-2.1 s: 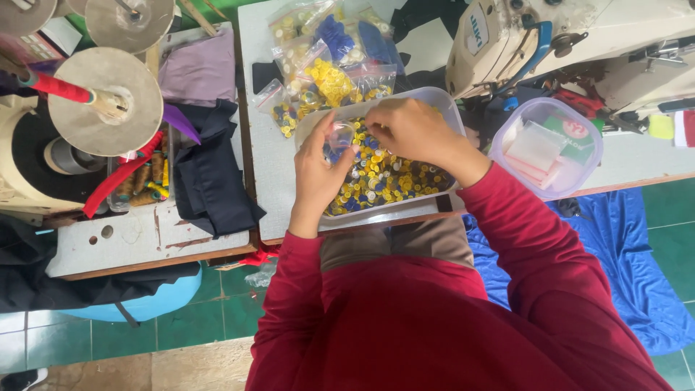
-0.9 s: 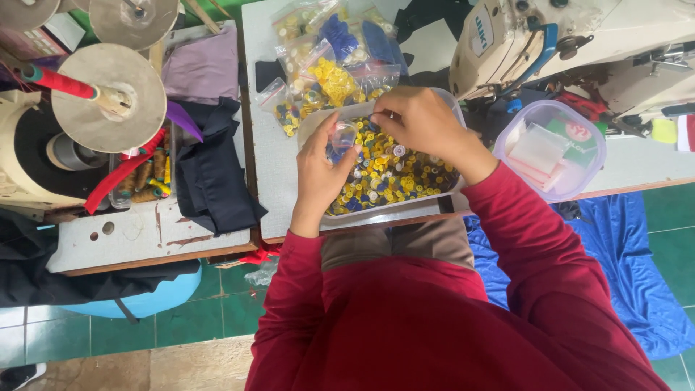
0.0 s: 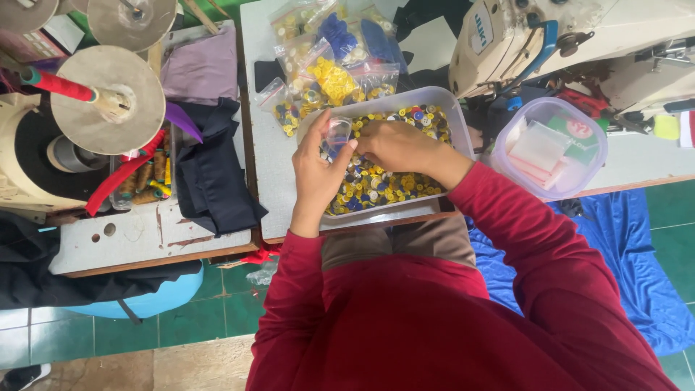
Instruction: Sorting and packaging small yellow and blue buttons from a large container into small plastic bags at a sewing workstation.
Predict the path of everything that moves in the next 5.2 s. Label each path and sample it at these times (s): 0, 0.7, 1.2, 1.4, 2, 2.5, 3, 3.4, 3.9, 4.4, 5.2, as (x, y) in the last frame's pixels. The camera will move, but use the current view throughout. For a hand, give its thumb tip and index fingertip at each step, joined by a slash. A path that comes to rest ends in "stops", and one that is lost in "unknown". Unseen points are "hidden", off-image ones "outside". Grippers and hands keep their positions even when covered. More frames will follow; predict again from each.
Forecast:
right hand: (370, 153)/(364, 154) (377, 134)/(373, 134) (382, 158)/(381, 159) (390, 164)/(388, 160) (393, 178)/(389, 179) (387, 137)/(378, 138) (363, 125)/(359, 122) (377, 173)/(364, 167) (406, 144)/(399, 150) (405, 154)/(398, 157) (407, 166)/(403, 167)

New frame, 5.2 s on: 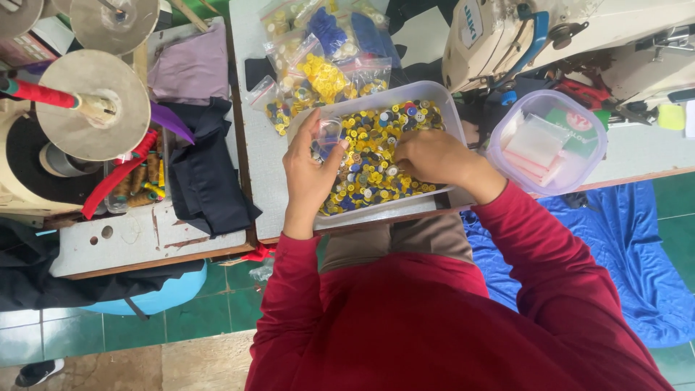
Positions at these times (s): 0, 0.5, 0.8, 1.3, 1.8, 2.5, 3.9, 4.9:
small clear zip bag with blue buttons: (327, 138) (339, 147) (328, 138) (328, 137) (328, 137) (334, 142) (327, 136) (323, 135)
left hand: (344, 142)/(318, 110) (361, 154)/(339, 117) (346, 143)/(320, 109) (348, 142)/(320, 109) (346, 141)/(318, 107) (354, 148)/(331, 112) (347, 141)/(318, 108) (343, 137)/(310, 105)
right hand: (402, 163)/(398, 165) (356, 142)/(349, 141) (376, 146)/(367, 149) (371, 162)/(370, 160) (356, 168)/(359, 166) (345, 135)/(341, 131) (367, 173)/(360, 172) (359, 192)/(350, 191)

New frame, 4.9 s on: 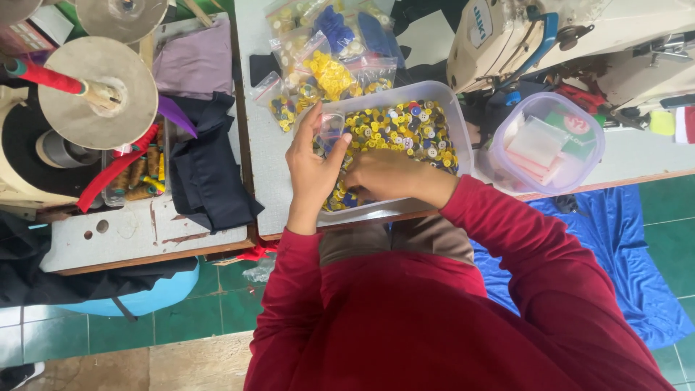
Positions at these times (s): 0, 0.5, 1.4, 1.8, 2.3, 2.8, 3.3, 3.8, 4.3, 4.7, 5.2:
small clear zip bag with blue buttons: (329, 131) (329, 132) (333, 134) (343, 139) stops
left hand: (348, 135)/(317, 102) (348, 136)/(318, 103) (353, 140)/(327, 107) (360, 148)/(338, 112) (358, 144)/(335, 109) (358, 144)/(335, 109) (361, 149)/(339, 111) (360, 145)/(336, 110) stops
right hand: (361, 190)/(353, 189) (389, 116)/(393, 115) (394, 131)/(390, 135) (364, 122)/(357, 123) (380, 144)/(370, 142) (382, 149)/(378, 146) (363, 118)/(358, 115) (385, 147)/(382, 149) (378, 146)/(379, 150) (380, 145)/(386, 151) (371, 160)/(366, 165)

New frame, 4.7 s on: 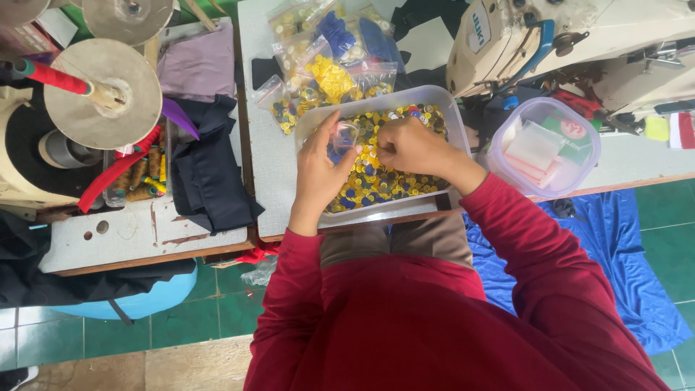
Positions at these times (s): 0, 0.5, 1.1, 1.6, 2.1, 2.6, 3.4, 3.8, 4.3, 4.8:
right hand: (380, 149)/(386, 154) (372, 163)/(367, 168) (381, 156)/(376, 162) (375, 122)/(366, 123) (387, 158)/(378, 160) (388, 144)/(378, 148) (377, 159)/(372, 163) (388, 161)/(374, 163) (384, 170)/(382, 174) (354, 142)/(353, 143)

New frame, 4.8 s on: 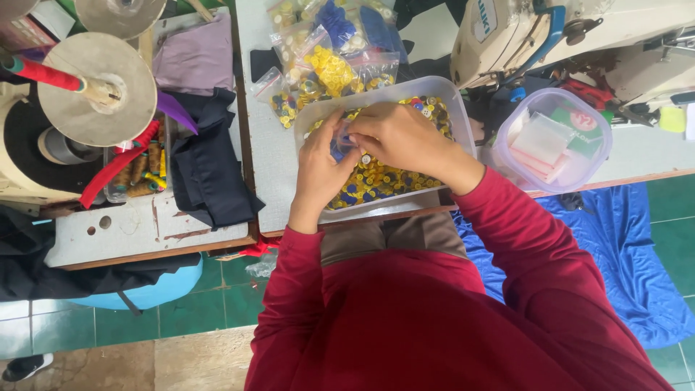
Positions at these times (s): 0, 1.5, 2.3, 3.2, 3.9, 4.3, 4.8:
left hand: (362, 146)/(342, 110) (362, 148)/(343, 110) (360, 143)/(335, 106) (355, 139)/(328, 105) (355, 140)/(328, 104) (358, 141)/(332, 106) (368, 153)/(350, 113)
right hand: (356, 138)/(355, 139) (380, 145)/(372, 145) (394, 166)/(393, 153) (373, 157)/(367, 160) (377, 171)/(370, 169) (371, 137)/(366, 139) (359, 125)/(355, 127)

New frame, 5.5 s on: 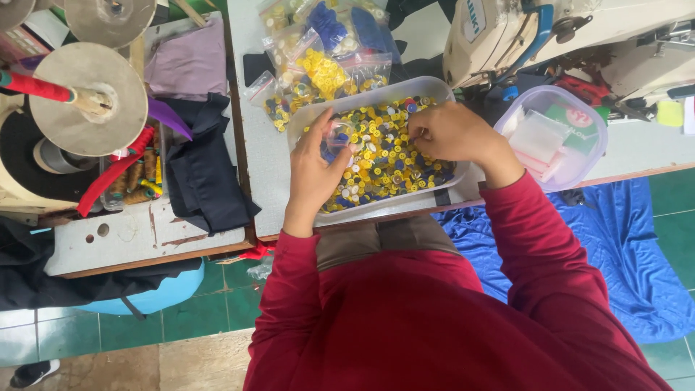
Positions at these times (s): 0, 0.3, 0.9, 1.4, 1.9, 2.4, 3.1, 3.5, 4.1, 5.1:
right hand: (419, 140)/(413, 138) (426, 136)/(418, 135) (410, 135)/(407, 134) (352, 136)/(342, 138) (396, 149)/(387, 143) (391, 144)/(387, 141) (390, 138)/(387, 137) (394, 149)/(387, 157) (398, 139)/(388, 142) (388, 140)/(383, 141)

